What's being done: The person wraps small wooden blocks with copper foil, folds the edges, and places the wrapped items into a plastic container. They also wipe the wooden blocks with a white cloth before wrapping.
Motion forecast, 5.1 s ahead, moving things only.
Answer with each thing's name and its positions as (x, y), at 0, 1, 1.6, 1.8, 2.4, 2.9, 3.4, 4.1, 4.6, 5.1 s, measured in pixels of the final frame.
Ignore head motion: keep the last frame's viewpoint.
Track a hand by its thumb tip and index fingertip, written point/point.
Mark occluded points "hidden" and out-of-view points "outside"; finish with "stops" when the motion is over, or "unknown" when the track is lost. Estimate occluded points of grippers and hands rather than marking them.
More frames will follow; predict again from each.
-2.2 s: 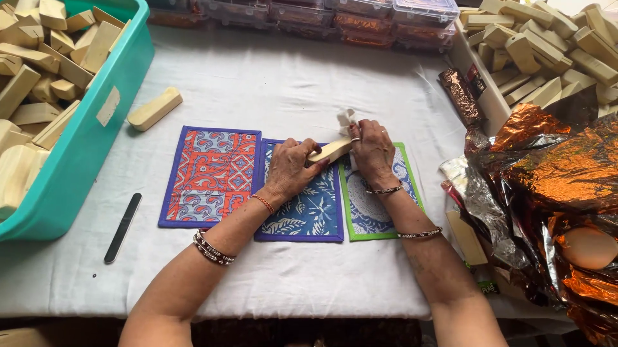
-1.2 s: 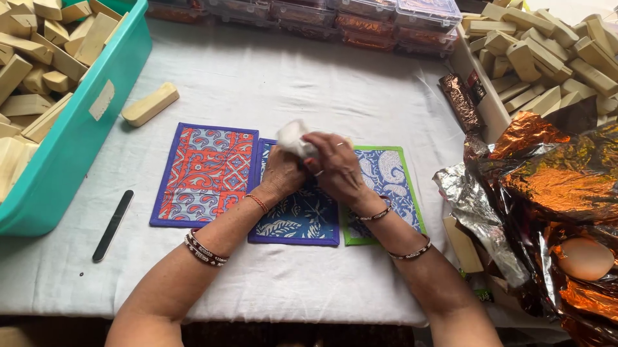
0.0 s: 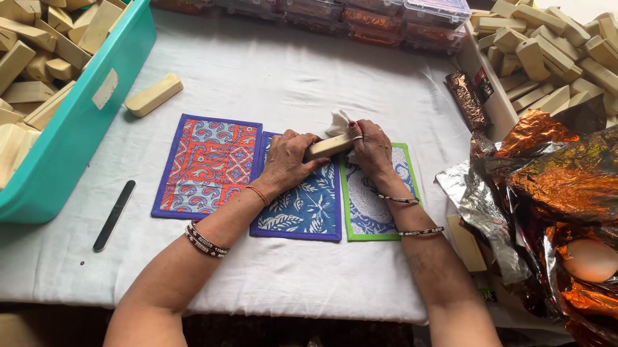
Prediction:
white cloth: (340, 123) (333, 113) (345, 112) (334, 117) (286, 137) (351, 108) (315, 122) (316, 126) (288, 138) (348, 100)
pale wooden block with curved edge: (328, 147) (321, 141) (327, 139) (322, 134) (335, 135) (329, 143) (320, 142) (323, 151) (342, 135) (328, 141)
left hand: (326, 157)/(318, 143) (317, 150)/(310, 134) (321, 155)/(305, 142) (314, 142)/(305, 133) (312, 155)/(306, 142) (321, 151)/(310, 147) (313, 157)/(307, 135) (323, 166)/(310, 148) (311, 152)/(307, 146) (321, 154)/(310, 141)
right hand: (353, 121)/(356, 129) (343, 125)/(344, 119) (355, 123)/(356, 117) (344, 128)/(343, 110) (311, 145)/(306, 127) (356, 121)/(358, 117) (332, 139)/(329, 123) (331, 134)/(332, 125) (318, 146)/(313, 126) (360, 118)/(361, 112)

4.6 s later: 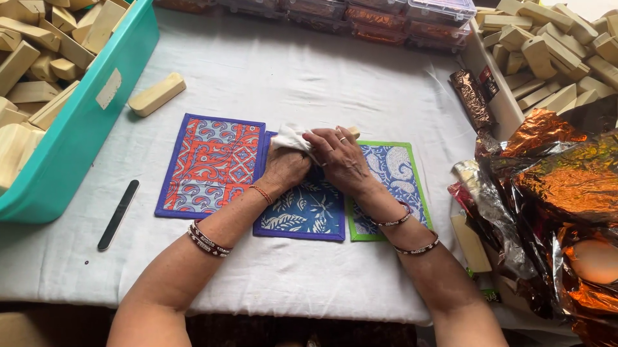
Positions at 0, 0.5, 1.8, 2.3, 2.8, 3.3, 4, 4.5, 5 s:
white cloth: (292, 140) (351, 101) (344, 121) (323, 129) (303, 141) (319, 133) (343, 114) (347, 119) (318, 132)
pale wooden block with curved edge: (346, 136) (332, 142) (328, 139) (330, 149) (327, 149) (324, 149) (333, 145) (335, 144) (326, 151)
left hand: (314, 153)/(311, 147) (325, 155)/(314, 143) (326, 159)/(313, 142) (327, 165)/(319, 145) (319, 147)/(316, 148) (327, 161)/(318, 140) (326, 156)/(317, 139) (330, 161)/(318, 144) (318, 146)/(313, 148)
right hand: (322, 147)/(316, 128) (364, 119)/(365, 113) (353, 127)/(353, 120) (337, 136)/(340, 134) (328, 144)/(326, 130) (334, 138)/(334, 129) (355, 126)/(357, 117) (358, 125)/(359, 122) (332, 135)/(331, 128)

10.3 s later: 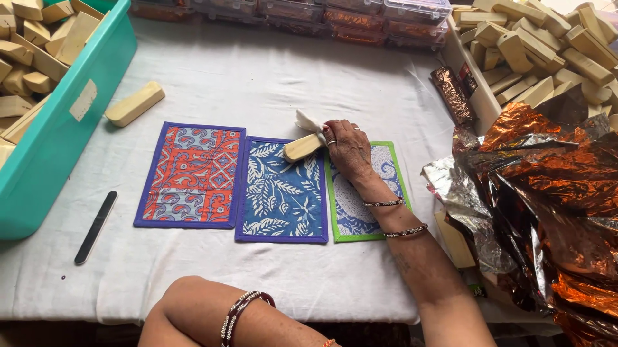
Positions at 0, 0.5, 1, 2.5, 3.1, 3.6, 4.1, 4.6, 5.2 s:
white cloth: (310, 123) (310, 125) (311, 127) (308, 127) (305, 131) (274, 142) (324, 112) (329, 120) (318, 123)
pale wooden block with curved edge: (304, 147) (303, 148) (306, 148) (310, 145) (307, 147) (322, 139) (312, 150) (315, 145) (313, 142)
right hand: (325, 129)/(327, 126) (325, 130)/(328, 127) (326, 132)/(329, 129) (324, 132)/(326, 129) (318, 138)/(319, 127) (289, 161)/(286, 136) (333, 123)/(336, 114) (338, 126)/(343, 131) (328, 131)/(330, 124)

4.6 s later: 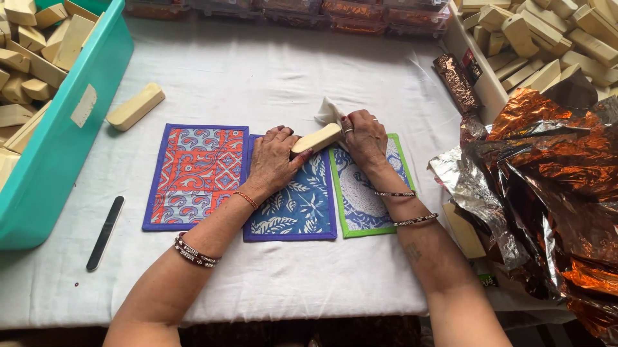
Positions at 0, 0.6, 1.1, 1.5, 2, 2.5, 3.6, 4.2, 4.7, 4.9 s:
white cloth: (329, 113) (318, 117) (282, 134) (324, 107) (320, 119) (291, 134) (345, 105) (316, 120) (283, 135) (298, 129)
pale wooden block with curved edge: (317, 139) (315, 137) (302, 151) (311, 138) (306, 137) (304, 146) (314, 140) (305, 138) (329, 135) (309, 151)
left hand: (309, 154)/(297, 140) (304, 141)/(302, 137) (302, 156)/(293, 143) (304, 145)/(295, 135) (304, 156)/(293, 135) (301, 147)/(295, 146) (308, 154)/(298, 129) (307, 149)/(293, 136) (299, 148)/(291, 137) (302, 147)/(294, 142)
right hand: (339, 119)/(344, 123) (329, 124)/(331, 117) (300, 147)/(293, 129) (335, 118)/(337, 110) (331, 128)/(330, 113) (306, 142)/(304, 130) (346, 117)/(347, 118) (331, 130)/(327, 116) (304, 140)/(303, 120) (310, 136)/(309, 126)

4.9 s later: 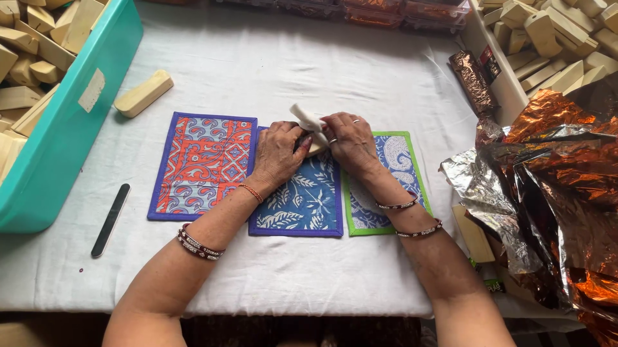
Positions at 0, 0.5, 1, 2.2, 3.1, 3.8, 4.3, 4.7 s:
white cloth: (309, 122) (295, 128) (341, 97) (333, 113) (333, 115) (285, 135) (329, 104) (341, 108)
pale wooden block with curved edge: (319, 146) (321, 141) (323, 135) (255, 100) stops
pale wooden block: (144, 93) (144, 93) (144, 93) (144, 93) (197, 85) (338, 130) (326, 138) (325, 137)
left hand: (312, 141)/(303, 136) (315, 154)/(306, 125) (317, 151)/(305, 139) (272, 123)/(259, 106) (198, 87)/(180, 79) (313, 156)/(303, 140) (315, 145)/(306, 144) (312, 142)/(308, 137)
right hand: (321, 131)/(319, 120) (318, 129)/(316, 111) (352, 106)/(353, 101) (346, 119)/(348, 117) (345, 120)/(348, 119) (304, 148)/(299, 127) (347, 113)/(346, 101) (350, 119)/(350, 115)

